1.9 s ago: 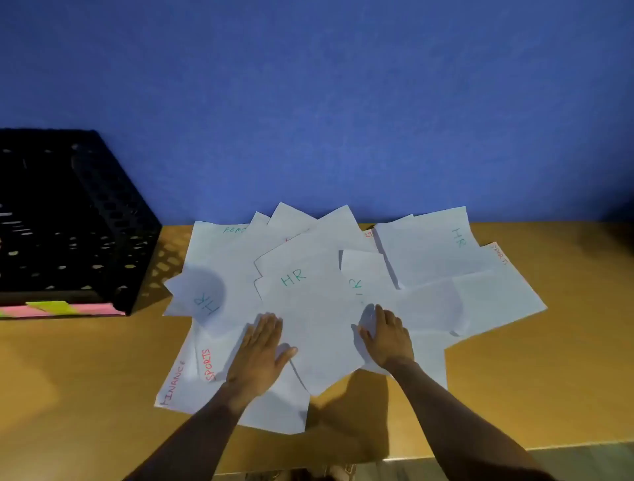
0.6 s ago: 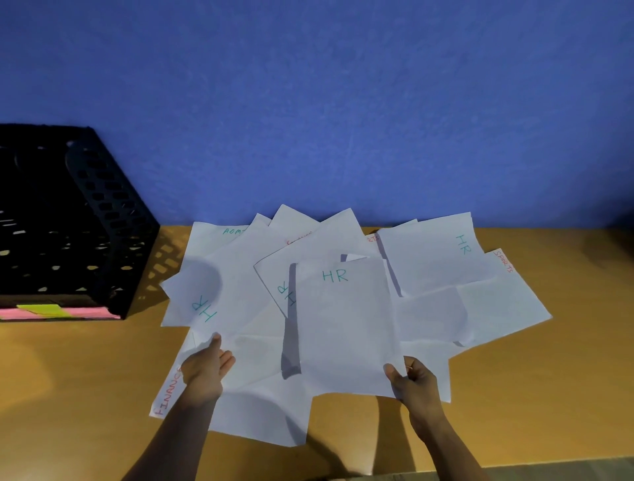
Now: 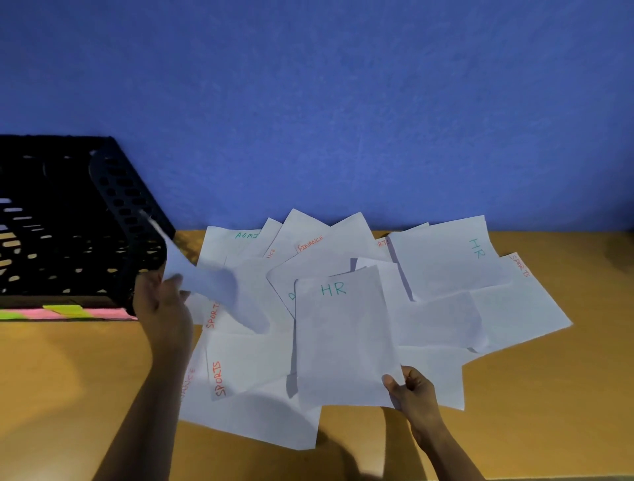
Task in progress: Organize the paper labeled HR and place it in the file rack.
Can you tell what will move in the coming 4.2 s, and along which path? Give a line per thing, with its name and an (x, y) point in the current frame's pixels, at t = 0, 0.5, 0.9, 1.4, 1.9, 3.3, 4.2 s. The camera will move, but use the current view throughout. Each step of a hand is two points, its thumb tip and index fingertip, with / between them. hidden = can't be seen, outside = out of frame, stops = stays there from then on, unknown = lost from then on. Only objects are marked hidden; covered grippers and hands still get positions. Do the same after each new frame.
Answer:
white sheet labeled HR: (203, 281) (259, 310) (316, 356) (305, 365) (303, 368) (237, 324) hidden
white sheet labeled HR: (426, 315) (426, 315) (426, 315) (426, 315) (426, 315) (294, 379) (233, 355)
white sheet labeled HR: (332, 253) (332, 253) (332, 253) (332, 253) (332, 253) (332, 253) (325, 275)
left hand: (178, 279)/(176, 280) (211, 252)/(224, 243) (254, 270)/(258, 271) (239, 292)/(231, 292) (266, 357)/(254, 343) (246, 344)/(240, 335) (201, 357)/(197, 343)
right hand: (385, 377)/(383, 375) (372, 387)/(370, 375) (370, 401)/(364, 389) (361, 414)/(352, 383) (355, 394)/(343, 372) (287, 309)/(288, 314) (316, 322)/(309, 300)

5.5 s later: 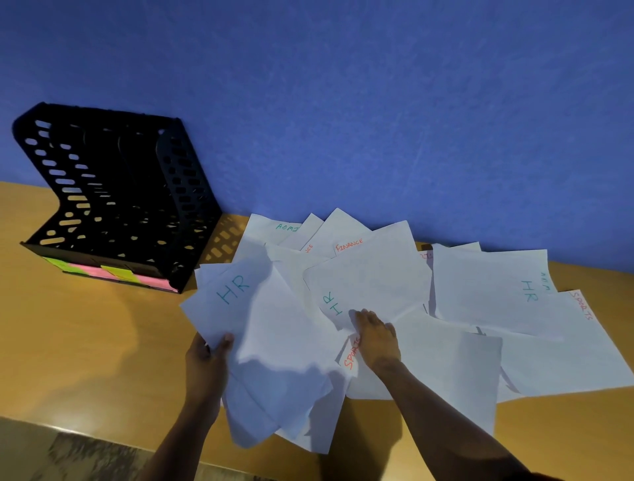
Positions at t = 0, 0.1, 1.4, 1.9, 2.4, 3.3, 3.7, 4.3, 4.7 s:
white sheet labeled HR: (367, 280) (367, 278) (345, 292) (378, 321) (379, 338) (351, 338) (361, 331) (388, 313) (386, 313)
left hand: (229, 338)/(229, 325) (232, 337)/(231, 324) (301, 286)/(297, 270) (314, 274)/(310, 267) unknown
right hand: (354, 340)/(353, 314) (358, 326)/(355, 305) (355, 271)/(370, 246) (411, 310)/(405, 290) (403, 339)/(408, 313) (382, 330)/(386, 328) (392, 319)/(390, 329) (427, 305)/(445, 294) (446, 296)/(452, 286)

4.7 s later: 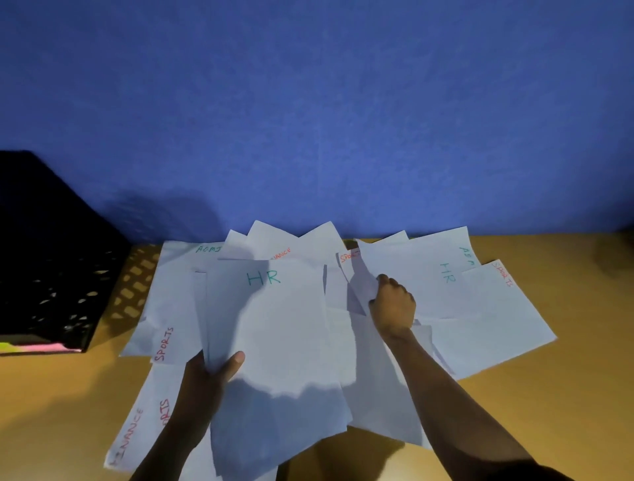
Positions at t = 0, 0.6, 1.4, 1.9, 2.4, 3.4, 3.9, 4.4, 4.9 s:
white sheet labeled HR: (275, 357) (227, 308) hidden hidden hidden hidden hidden hidden hidden
white sheet labeled HR: (416, 280) (286, 337) (264, 384) (268, 382) (271, 329) (285, 340) (273, 349) (232, 330) outside
left hand: (242, 360)/(218, 337) (229, 362)/(232, 352) (248, 380)/(231, 365) (230, 371)/(211, 333) (239, 343)/(209, 312) (266, 364)/(246, 353) (255, 354)/(226, 340) (184, 355)/(130, 350) (76, 393)/(33, 357)
right hand: (376, 294)/(381, 282) (316, 390)/(312, 382) (327, 425)/(312, 399) (311, 367)/(313, 351) (313, 340)/(328, 311) (304, 361)/(308, 342) (304, 348)/(306, 341) (260, 345)/(267, 331) (43, 408)/(48, 420)

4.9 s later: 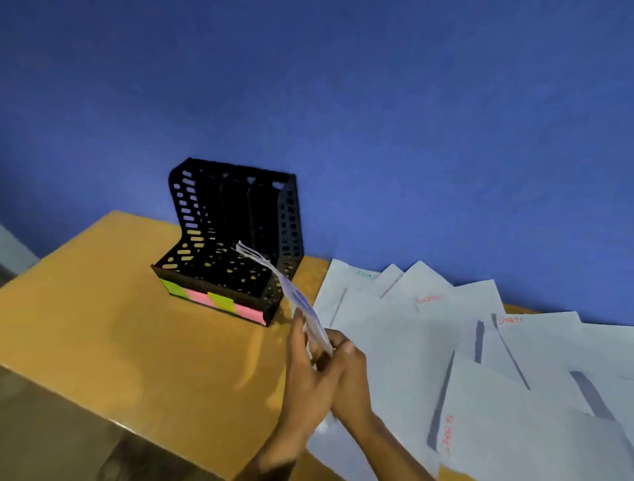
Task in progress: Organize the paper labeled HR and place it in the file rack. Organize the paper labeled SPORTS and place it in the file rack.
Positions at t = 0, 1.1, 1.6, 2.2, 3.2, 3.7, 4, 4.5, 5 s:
white sheet labeled HR: (297, 303) (96, 184) (147, 187) (169, 216) (186, 224) stops
pair of white sheets labeled SPORTS: (396, 357) (396, 357) (396, 357) (396, 357) (396, 357) (378, 352) (369, 351) (361, 352) (349, 321)
left hand: (348, 344)/(311, 309) (110, 194)/(125, 197) (163, 209)/(172, 209) (179, 253)/(175, 250) (334, 398)/(319, 379) (338, 408)/(335, 414) (321, 377)/(321, 374) (339, 372)/(322, 358) (329, 325)/(323, 312)
right hand: (315, 347)/(312, 358) (252, 333)/(254, 291) (248, 322)/(252, 286) (250, 322)/(255, 287) (356, 376)/(369, 348) (380, 368)/(372, 348) (369, 389)/(358, 369) (341, 403)/(337, 378) (390, 380)/(395, 349)

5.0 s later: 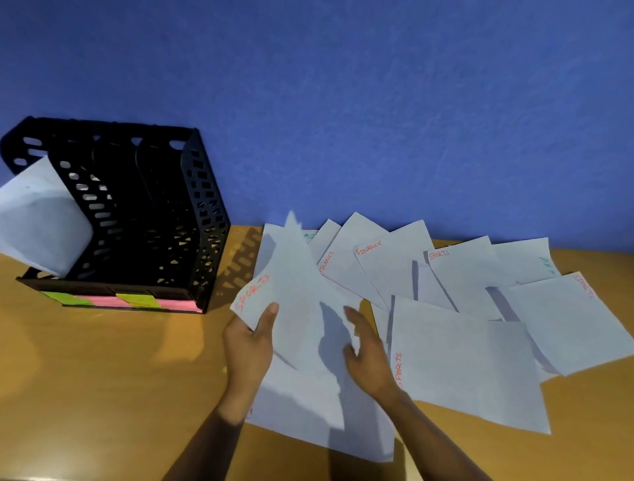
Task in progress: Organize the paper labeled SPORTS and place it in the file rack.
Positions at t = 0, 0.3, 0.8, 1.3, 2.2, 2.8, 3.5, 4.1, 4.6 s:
pair of white sheets labeled SPORTS: (297, 303) (319, 284) (349, 305) (334, 323) (336, 346) (328, 350) (314, 257) hidden hidden
white sheet labeled SPORTS: (468, 363) (468, 363) (468, 363) (468, 363) (463, 362) (438, 339) (351, 294) (356, 314) (370, 324)
white sheet labeled SPORTS: (470, 278) (470, 278) (470, 278) (470, 278) (470, 278) (470, 278) (470, 278) (470, 278) (483, 308)
left hand: (275, 307)/(266, 293) (278, 273)/(270, 256) (317, 318)/(305, 286) (307, 325)/(296, 300) (315, 348)/(300, 317) (309, 342)/(292, 298) (339, 329)/(333, 296) (323, 299)/(303, 285) (334, 306)/(316, 290)
right hand: (345, 341)/(346, 309) (359, 302)/(383, 262) (387, 320)/(389, 326) (412, 397)/(424, 352) (433, 365)/(439, 375) (445, 316)/(437, 332) (336, 291)/(327, 287) (469, 332)/(482, 318) (501, 357)/(498, 337)

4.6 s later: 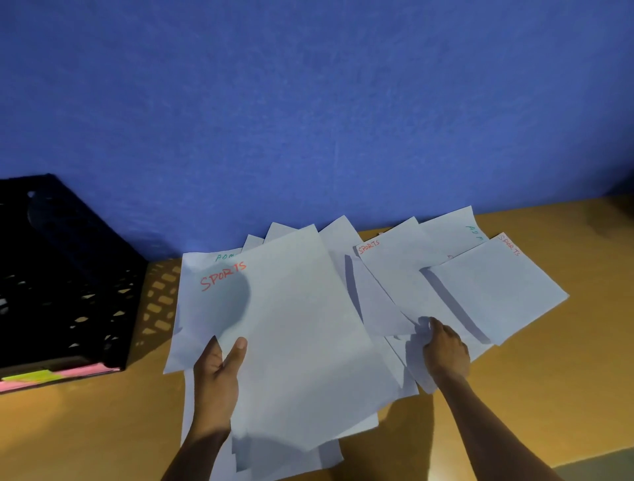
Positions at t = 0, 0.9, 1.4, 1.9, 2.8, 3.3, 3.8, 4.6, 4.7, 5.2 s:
white sheet labeled SPORTS: (295, 342) (232, 348) (224, 350) (227, 308) (265, 329) (254, 336) (248, 327) hidden hidden hidden
white sheet labeled SPORTS: (416, 293) (288, 388) (269, 418) (308, 356) (339, 368) hidden hidden hidden hidden hidden
white sheet labeled SPORTS: (498, 288) (498, 288) (498, 288) (498, 288) (434, 283) (319, 368) (311, 361) (222, 321) (207, 315) (195, 368)
left hand: (240, 338)/(225, 322) (237, 362)/(235, 347) (254, 380)/(230, 348) (250, 348)/(218, 305) (282, 368)/(278, 346) (276, 353)/(262, 343) (275, 366)/(263, 338) (176, 347)/(151, 325) (162, 349)/(138, 335) (172, 401)/(147, 385)
right hand: (436, 340)/(432, 319) (275, 412)/(257, 392) (255, 445)/(256, 402) (440, 344)/(443, 335) (421, 347)/(410, 319) outside/(330, 421) (355, 411)/(339, 404) (256, 323)/(276, 302) (255, 324)/(259, 309) (222, 383)/(237, 356)

